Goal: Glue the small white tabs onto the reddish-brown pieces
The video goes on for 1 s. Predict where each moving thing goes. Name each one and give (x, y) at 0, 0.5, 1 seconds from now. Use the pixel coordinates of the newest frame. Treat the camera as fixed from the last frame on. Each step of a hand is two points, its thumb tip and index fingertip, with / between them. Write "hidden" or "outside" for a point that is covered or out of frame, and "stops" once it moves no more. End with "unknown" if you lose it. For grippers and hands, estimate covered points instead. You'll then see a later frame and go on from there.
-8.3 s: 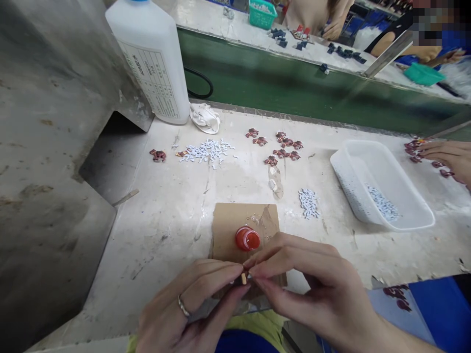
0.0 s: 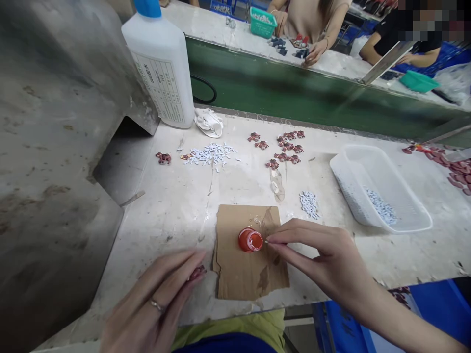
small reddish-brown piece: (197, 273) (209, 275) (240, 284)
small white tab: (266, 241) (262, 240) (256, 278)
left hand: (189, 277)/(206, 254) (206, 282)/(212, 269) (236, 288)/(239, 279)
right hand: (276, 246)/(268, 250) (274, 244)/(263, 246) (264, 277)/(263, 287)

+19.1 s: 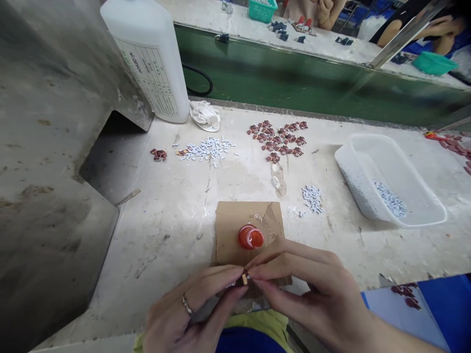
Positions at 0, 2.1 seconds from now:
right hand: (260, 280)/(251, 287) (313, 218)/(306, 219)

